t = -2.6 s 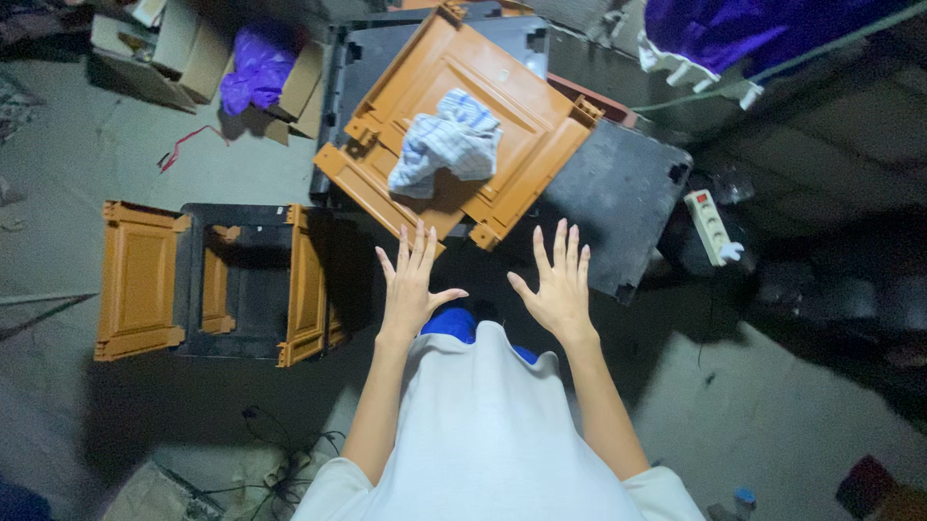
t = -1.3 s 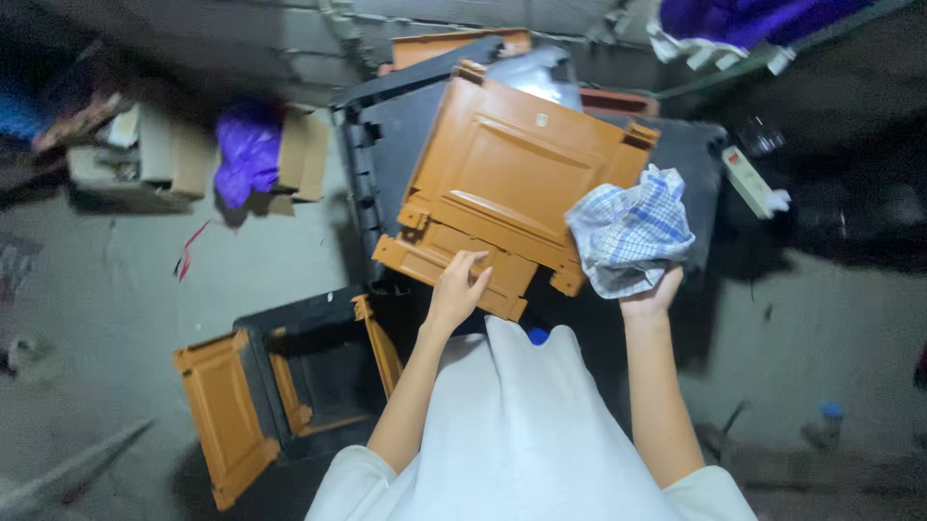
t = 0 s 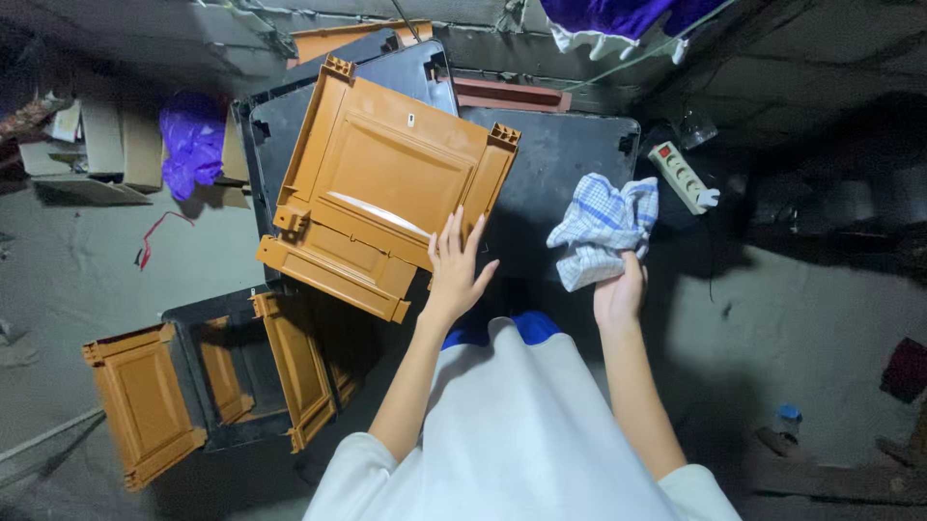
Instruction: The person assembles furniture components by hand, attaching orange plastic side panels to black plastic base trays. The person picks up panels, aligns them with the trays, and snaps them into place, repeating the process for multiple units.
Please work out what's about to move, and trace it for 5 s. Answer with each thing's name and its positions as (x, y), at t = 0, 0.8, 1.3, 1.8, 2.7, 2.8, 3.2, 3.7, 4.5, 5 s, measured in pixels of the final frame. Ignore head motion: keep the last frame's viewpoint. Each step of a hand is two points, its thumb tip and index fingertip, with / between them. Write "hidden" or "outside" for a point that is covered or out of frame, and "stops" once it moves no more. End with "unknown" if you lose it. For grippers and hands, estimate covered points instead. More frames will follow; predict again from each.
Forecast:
blue and white checked cloth: (604, 229) (529, 80) (513, 79) (486, 99) stops
orange plastic panel with keyhole: (394, 171) (394, 171) (394, 171) (391, 184) (429, 133) (435, 121) (458, 129) (507, 118) (555, 151) (476, 239)
plain orange plastic panel: (342, 263) (342, 263) (342, 263) (344, 269) (366, 232) (362, 226) (356, 215) (333, 208) (326, 269) (301, 338)
left hand: (498, 268)/(482, 221) (508, 228)/(496, 196) (490, 243)/(475, 217) (432, 294)/(405, 278) (382, 307)/(392, 298) (374, 304)/(387, 298) (367, 294)/(362, 287) (337, 312)/(328, 301) (332, 386)/(321, 375) (311, 449)/(308, 441)
right hand: (627, 250)/(624, 233) (544, 98)/(547, 85) (533, 120)/(535, 98) (491, 176)/(485, 177) (551, 160)/(539, 144) (559, 160)/(543, 145) (576, 174)/(559, 150) (623, 185)/(607, 156) (640, 259)/(628, 232) (564, 322)/(551, 295)

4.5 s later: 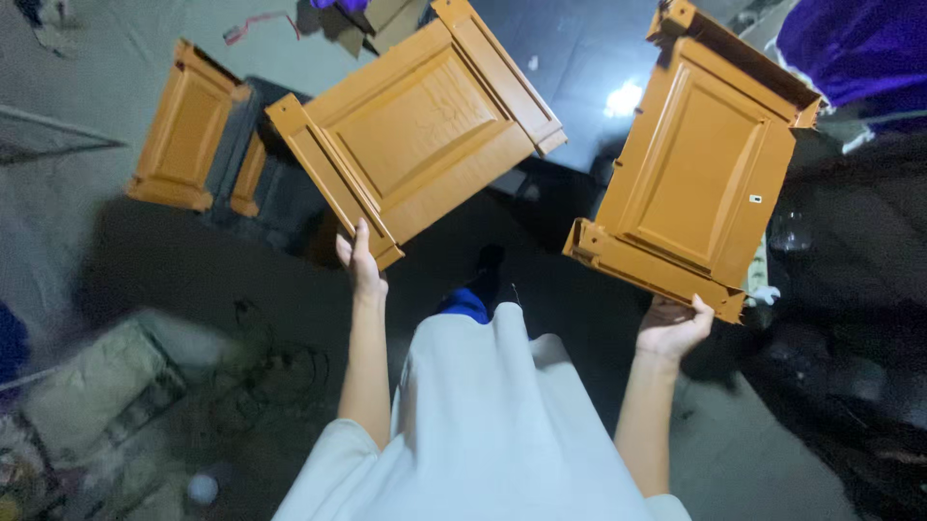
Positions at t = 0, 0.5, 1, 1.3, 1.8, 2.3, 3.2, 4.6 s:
orange plastic panel with keyhole: (695, 166) (579, 190) (462, 169) (436, 175) (455, 180) (464, 215) (460, 225) (282, 162)
plain orange plastic panel: (417, 127) (328, 176) (229, 207) (231, 206) (225, 174) (256, 184) (257, 165) (234, 242)
left hand: (360, 222)/(353, 208) (289, 268)/(285, 261) (219, 285)/(208, 294) (218, 276)/(214, 289) (240, 225)/(234, 247) (286, 226)/(278, 249) (281, 227)/(286, 225) (175, 279)/(197, 272)
right hand: (698, 299)/(701, 273) (601, 307)/(602, 280) (469, 278)/(468, 259) (438, 279)/(441, 258) (438, 282)/(446, 259) (441, 311)/(450, 291) (437, 324)/(448, 302) (285, 232)/(284, 230)

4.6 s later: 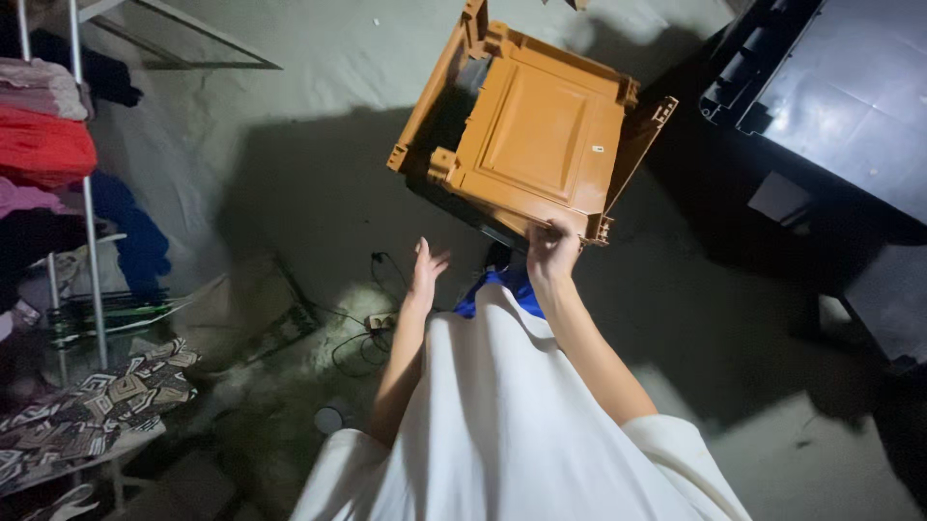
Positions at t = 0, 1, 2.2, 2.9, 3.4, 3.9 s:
orange plastic panel with keyhole: (536, 133) (544, 153) stops
black plastic tray with notched corners: (862, 101) (862, 101) (862, 101) (862, 101) (894, 68) (926, 69)
left hand: (422, 245)/(429, 238) (480, 228)/(468, 194) (765, 342)/(794, 324) (831, 260)/(868, 248) (816, 211)/(817, 202) (835, 172)/(823, 182)
right hand: (557, 220)/(558, 218) (549, 229)/(537, 222) (903, 435)/(901, 412) outside outside outside

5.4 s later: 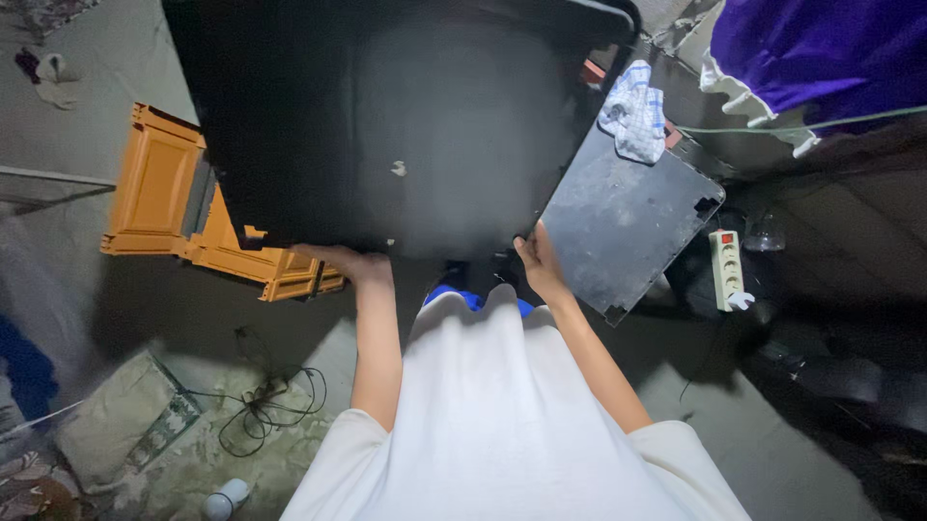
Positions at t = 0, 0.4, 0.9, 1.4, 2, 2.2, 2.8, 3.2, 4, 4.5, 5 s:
black plastic tray with notched corners: (413, 123) (479, 144) (568, 304) (550, 351) (606, 366) (626, 365) (645, 332) (674, 332) (712, 264) (533, 159) (481, 124)
left hand: (292, 258)/(314, 224) (308, 233)/(326, 209) (420, 272)/(414, 276) (400, 337)/(441, 323) (489, 303)/(500, 306) (507, 308)/(521, 288) (556, 288)/(571, 248) (573, 268)/(582, 251) (501, 241)/(518, 234) (402, 214)/(415, 214) (377, 194)/(381, 200)
right hand: (517, 239)/(518, 220) (612, 265)/(608, 246) (679, 318)/(649, 281) (673, 380)/(658, 368) (724, 450)/(725, 441) (757, 440)/(772, 403) (693, 425)/(678, 418) (731, 431)/(711, 432) (767, 374)/(743, 377) (632, 234)/(610, 230) (583, 187)/(566, 192)

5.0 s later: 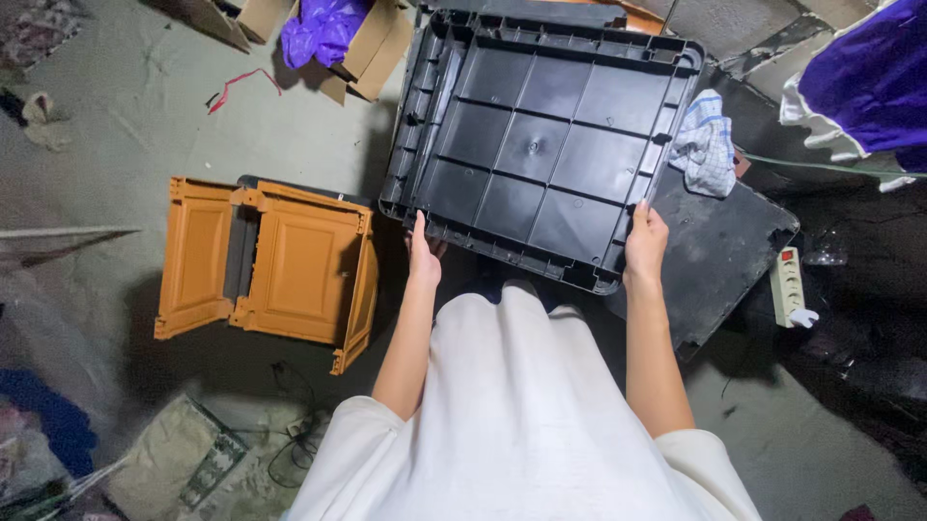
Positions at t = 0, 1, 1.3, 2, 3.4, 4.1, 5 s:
black plastic tray with notched corners: (543, 148) (608, 173) (681, 216) (700, 247) (572, 247) (457, 222) (525, 282)
black plastic tray with rounded corners: (423, 123) (474, 117) (525, 116) (500, 131) (296, 248) (173, 335) (222, 227)
left hand: (419, 217)/(419, 219) (433, 201)/(443, 217) (448, 199)/(450, 200) (392, 214)/(385, 214) (250, 353)/(264, 348) (202, 458)/(208, 453) (169, 331)/(178, 329)
right hand: (644, 202)/(623, 207) (692, 263)/(673, 256) (718, 325)/(697, 309) (724, 353)/(701, 337) (618, 346)/(597, 327) (550, 277)/(533, 276) (565, 376)/(553, 360)

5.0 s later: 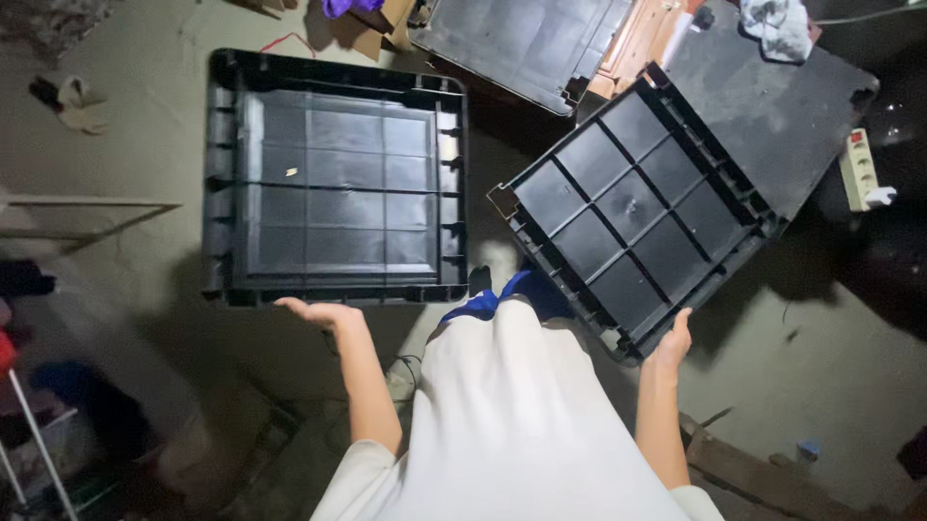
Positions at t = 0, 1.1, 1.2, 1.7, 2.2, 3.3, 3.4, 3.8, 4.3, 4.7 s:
black plastic tray with notched corners: (637, 211) (582, 165) (577, 169) (525, 155) (414, 187) (398, 172) stops
black plastic tray with rounded corners: (339, 182) (403, 196) (402, 200) (376, 196) (316, 179) stops
left hand: (281, 305)/(281, 306) (329, 294)/(354, 293) (330, 294)/(356, 287) (345, 286)/(366, 288) (341, 332)/(354, 321) (430, 257)/(397, 231) (460, 253)/(430, 217) (560, 232)/(546, 177) (591, 158)/(585, 100) (575, 79)/(570, 21)
right hand: (691, 303)/(669, 291) (676, 248)/(650, 236) (674, 248)/(648, 238) (637, 216)/(617, 221) (490, 192)/(498, 216) (521, 227)/(543, 191) (538, 230)/(564, 188) (605, 219)/(641, 169) (646, 161)/(688, 114) (638, 82)/(679, 34)

